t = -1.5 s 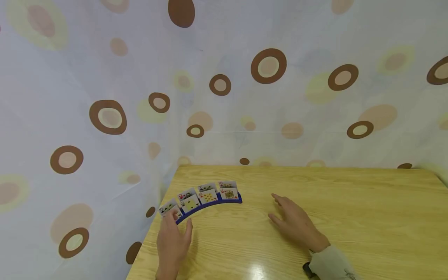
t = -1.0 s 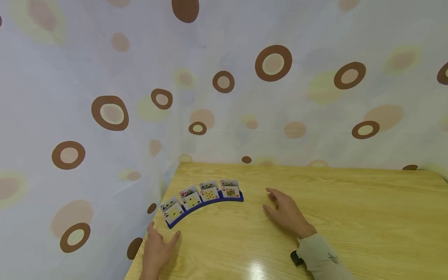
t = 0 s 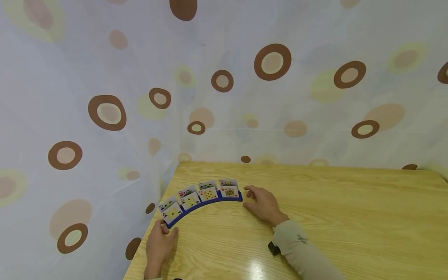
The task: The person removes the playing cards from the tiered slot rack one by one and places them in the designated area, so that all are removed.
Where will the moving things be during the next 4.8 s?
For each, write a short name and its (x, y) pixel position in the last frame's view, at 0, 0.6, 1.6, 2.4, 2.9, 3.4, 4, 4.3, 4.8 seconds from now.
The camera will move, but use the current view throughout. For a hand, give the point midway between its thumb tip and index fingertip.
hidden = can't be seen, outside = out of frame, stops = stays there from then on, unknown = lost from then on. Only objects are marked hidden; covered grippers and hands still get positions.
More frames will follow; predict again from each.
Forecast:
blue curved card rack: (202, 203) (203, 202) (208, 208) (240, 202) (254, 202) (269, 202) (278, 204) stops
jack of hearts card: (230, 192) (230, 192) (237, 197) (271, 196) (286, 199) (303, 203) (314, 207) stops
eight of diamonds card: (208, 194) (208, 194) (215, 199) (248, 195) (262, 195) (277, 196) (288, 199) stops
two of spades card: (190, 201) (190, 201) (196, 204) (228, 198) (242, 197) (256, 195) (265, 197) stops
ace of clubs card: (172, 212) (172, 212) (177, 217) (209, 207) (222, 202) (235, 200) (244, 200) stops
ten of diamonds card: (228, 183) (228, 183) (236, 188) (271, 187) (288, 190) (305, 194) (317, 197) stops
left hand: (179, 220) (177, 221) (182, 223) (211, 214) (223, 208) (235, 206) (242, 206) stops
right hand: (249, 194) (244, 195) (250, 199) (282, 201) (297, 206) (313, 211) (323, 215) stops

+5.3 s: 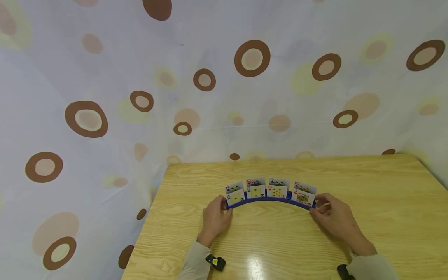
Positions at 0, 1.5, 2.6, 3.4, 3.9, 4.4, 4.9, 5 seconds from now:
jack of hearts card: (302, 198) (288, 207) (275, 228) stops
right hand: (313, 203) (300, 209) (287, 228) (288, 221) (291, 197) (292, 187) stops

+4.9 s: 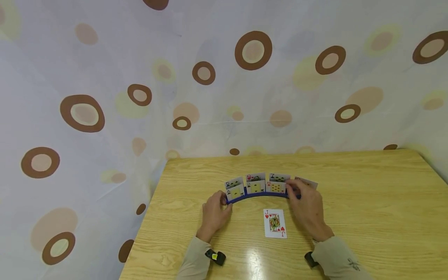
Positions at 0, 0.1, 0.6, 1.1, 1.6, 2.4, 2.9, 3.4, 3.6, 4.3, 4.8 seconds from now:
eight of diamonds card: (277, 187) (277, 187) (284, 192) (297, 205) (299, 221) (296, 222) (296, 223) (295, 222) (293, 226) stops
right hand: (289, 183) (290, 183) (297, 187) (309, 196) (309, 205) (305, 207) (305, 207) (305, 208) (304, 207) (285, 195) (271, 184)

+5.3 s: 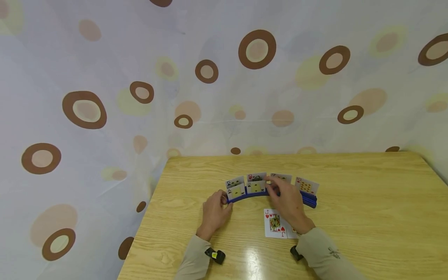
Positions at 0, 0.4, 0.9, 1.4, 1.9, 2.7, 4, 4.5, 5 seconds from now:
two of spades card: (256, 187) (257, 188) (269, 192) (289, 202) (307, 213) (322, 223) (318, 224) stops
right hand: (268, 181) (270, 183) (282, 185) (301, 190) (315, 197) (330, 204) (326, 208) (319, 203) (303, 199)

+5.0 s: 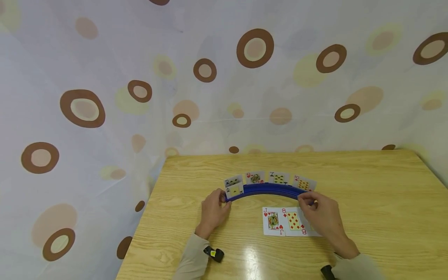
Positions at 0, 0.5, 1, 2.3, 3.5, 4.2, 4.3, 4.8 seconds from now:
ace of clubs card: (234, 190) (234, 190) (234, 190) (234, 190) (236, 188) (258, 201) (261, 202) (278, 207)
right hand: (300, 197) (279, 194) (262, 191) (249, 182) (250, 182) (268, 187) (270, 189) (286, 192)

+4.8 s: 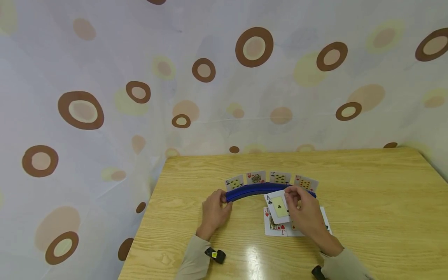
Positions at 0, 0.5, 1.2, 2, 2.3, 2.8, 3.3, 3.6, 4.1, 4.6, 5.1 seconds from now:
ace of clubs card: (279, 207) (296, 209) (316, 217) (341, 219) (339, 219) (339, 220) (335, 223) stops
right hand: (288, 192) (305, 194) (325, 200) (349, 202) (349, 203) (350, 203) (344, 199) (335, 195) (324, 185) (317, 181) (320, 182)

